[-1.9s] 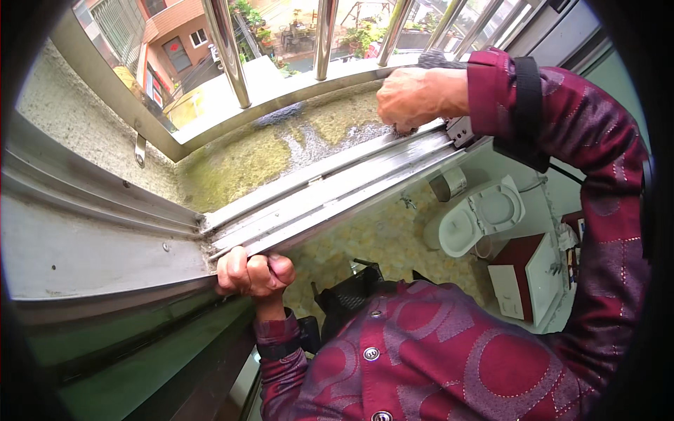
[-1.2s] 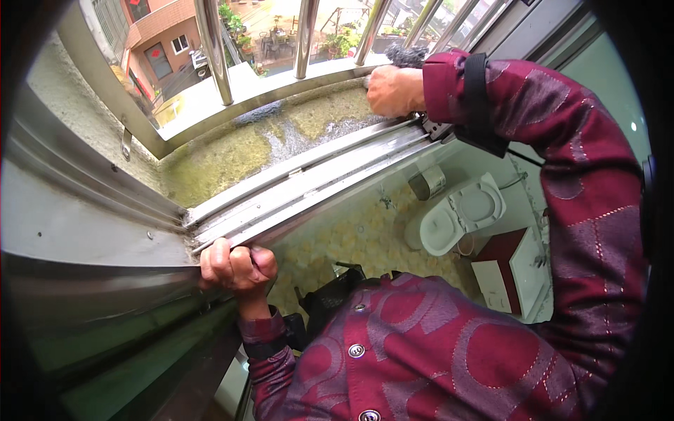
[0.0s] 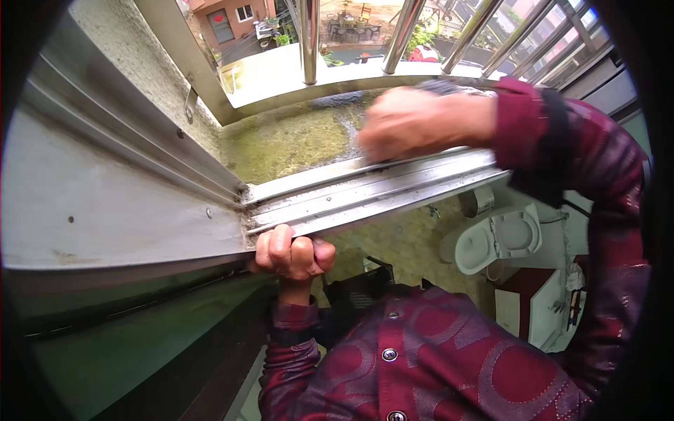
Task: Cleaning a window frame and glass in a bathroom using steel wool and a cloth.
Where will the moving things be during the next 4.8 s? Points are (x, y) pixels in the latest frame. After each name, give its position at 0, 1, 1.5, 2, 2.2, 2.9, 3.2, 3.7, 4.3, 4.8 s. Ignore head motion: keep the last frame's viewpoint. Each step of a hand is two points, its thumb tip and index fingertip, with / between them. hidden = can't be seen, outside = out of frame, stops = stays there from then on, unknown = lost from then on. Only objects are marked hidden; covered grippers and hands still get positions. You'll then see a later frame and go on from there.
grey steel wool scrubber: (438, 89) (377, 99) (357, 107) (343, 115) (263, 164) (320, 127) (248, 194) (248, 210) (199, 90) (180, 196)
left hand: (322, 240)/(306, 246) (323, 235)/(309, 247) (320, 239)/(308, 246) (306, 240)/(296, 248) (313, 237)/(301, 243) (303, 234)/(297, 238) (304, 236)/(299, 235) (300, 233)/(294, 234) (299, 233)/(295, 237) (301, 231)/(291, 234)
right hand: (374, 153)/(389, 144) (317, 170)/(329, 157) (293, 177)/(309, 160) (273, 174)/(283, 166) (260, 169)/(280, 148) (255, 175)/(266, 169) (283, 183)/(274, 169) (254, 211)/(238, 190) (272, 115)/(225, 75) (235, 197)/(219, 183)

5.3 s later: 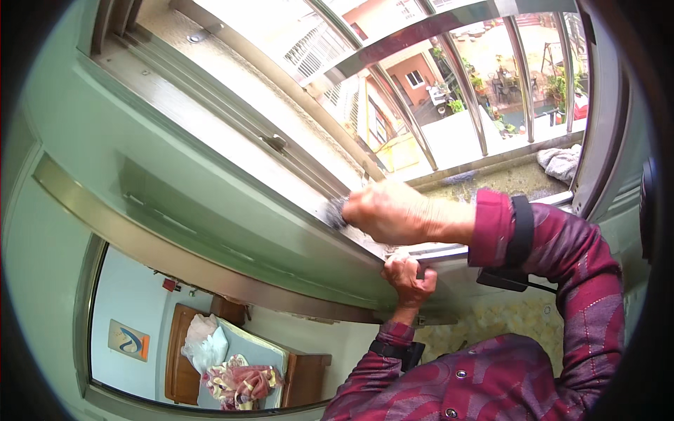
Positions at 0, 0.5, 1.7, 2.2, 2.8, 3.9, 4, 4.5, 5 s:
grey steel wool scrubber: (337, 212) (248, 140) (387, 241) (395, 228) (394, 246) (473, 232) (454, 234) (545, 216) (524, 221)
left hand: (427, 270)/(418, 270) (432, 268)/(420, 268) (418, 294)/(412, 290) (422, 278)/(413, 275) (411, 266)/(407, 254) (409, 266)/(407, 252) (408, 265)/(407, 251) (410, 266)/(407, 253) (404, 269)/(403, 256)
right hand: (366, 219)/(357, 213) (283, 162)/(273, 158) (405, 226)/(395, 232) (414, 220)/(403, 222) (424, 228)/(414, 226) (496, 235)/(481, 229) (476, 240)/(463, 233) (553, 223)/(552, 221) (539, 226)/(531, 224)

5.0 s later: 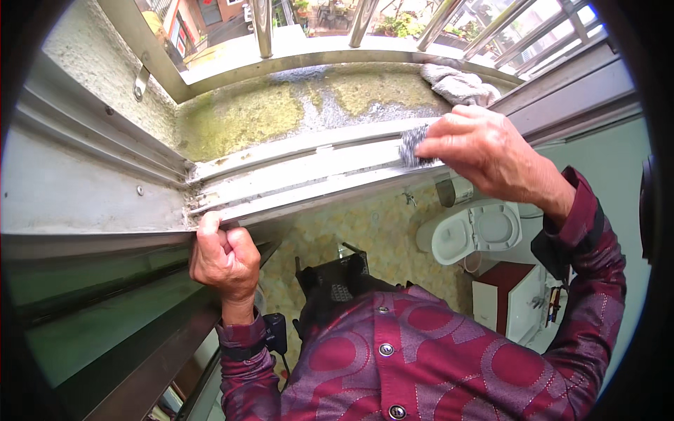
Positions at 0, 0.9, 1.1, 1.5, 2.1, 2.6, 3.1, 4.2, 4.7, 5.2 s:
grey steel wool scrubber: (418, 147) (413, 148) (417, 145) (420, 151) hidden hidden (276, 192) (204, 215) (254, 207) (121, 228)
left hand: (221, 230)/(216, 210) (216, 230)/(213, 211) (216, 230)/(214, 211) (215, 229)/(211, 211) (221, 231)/(213, 207) (232, 232)/(217, 232) (228, 233)/(210, 231) (220, 238)/(200, 234) (216, 247)/(196, 240) (209, 239)/(172, 262)
right hand: (446, 158)/(430, 153) (431, 157)/(428, 141) (422, 144)/(423, 124) (433, 154)/(425, 141) (329, 189)/(327, 183) (269, 198)/(256, 193) (315, 196)/(274, 176) (237, 200)/(227, 187) (252, 202)/(252, 190) (166, 215)/(157, 209)

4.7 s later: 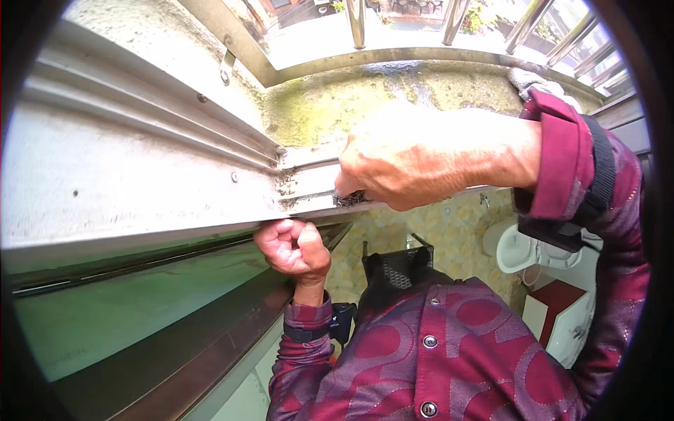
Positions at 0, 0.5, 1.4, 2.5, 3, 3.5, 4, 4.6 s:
grey steel wool scrubber: (351, 197) (210, 208) hidden (182, 193) (272, 150) (355, 120) (350, 123) (276, 204)
left hand: (301, 228)/(281, 220) (294, 220)/(253, 239) (304, 225)/(285, 220) (311, 220)/(293, 210) (308, 219)/(292, 208) (314, 215)/(298, 215) (305, 223)/(287, 223) (326, 219)/(290, 221)
right hand: (350, 193)/(350, 180) (262, 199)/(251, 191) (345, 169)/(356, 163) (266, 192)/(252, 172) (246, 200)/(229, 177) (302, 197)/(292, 187) (310, 201)/(295, 191) (296, 198)/(288, 177)

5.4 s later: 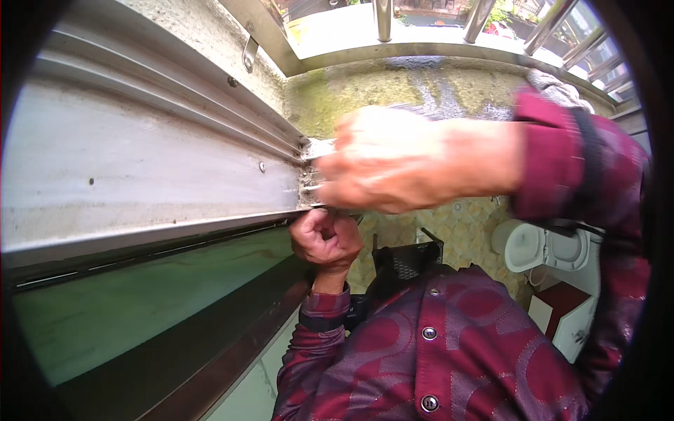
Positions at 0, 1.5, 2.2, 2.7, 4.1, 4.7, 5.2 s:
grey steel wool scrubber: (405, 111) (592, 141) (605, 143) (606, 134) (479, 124) (565, 165) hidden
left hand: (337, 212)/(316, 210) (335, 213)/(322, 192) (325, 208)/(312, 188) (325, 203)/(311, 185) (477, 48)/outside (561, 169)/(563, 160) (556, 171)/(555, 168)
right hand: (356, 194)/(351, 186) (550, 174)/(545, 173) (560, 160)/(561, 159) (553, 155)/(559, 152) (503, 184)/(504, 71) (552, 208)/(554, 199) (555, 198)/(563, 178)

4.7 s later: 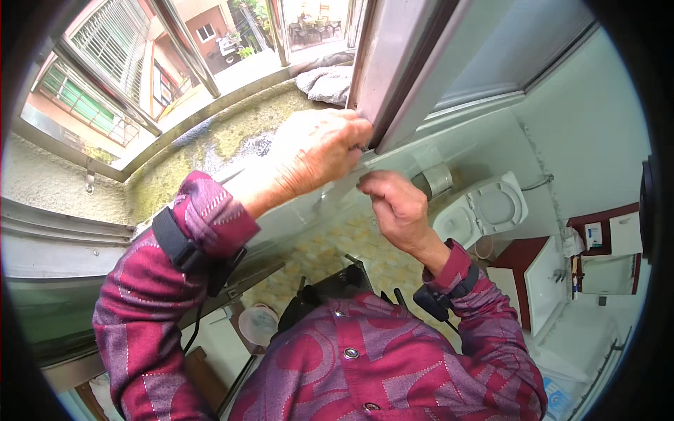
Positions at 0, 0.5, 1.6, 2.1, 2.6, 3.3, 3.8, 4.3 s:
grey steel wool scrubber: (360, 145) hidden (352, 114) (356, 94) (371, 40) (359, 93) outside (391, 55)
left hand: (356, 152)/(353, 142) (339, 159)/(340, 156) (348, 100)/(347, 94) (346, 71)/(343, 67) (359, 50)/(349, 51) (348, 95)/(345, 87) outside (390, 60)/(378, 46)
right hand: (377, 195)/(367, 187) (375, 183)/(358, 160) (369, 177)/(358, 153) (363, 184)/(357, 154) (364, 184)/(358, 154) (359, 189)/(355, 155) (363, 183)/(352, 156) (361, 183)/(349, 159)

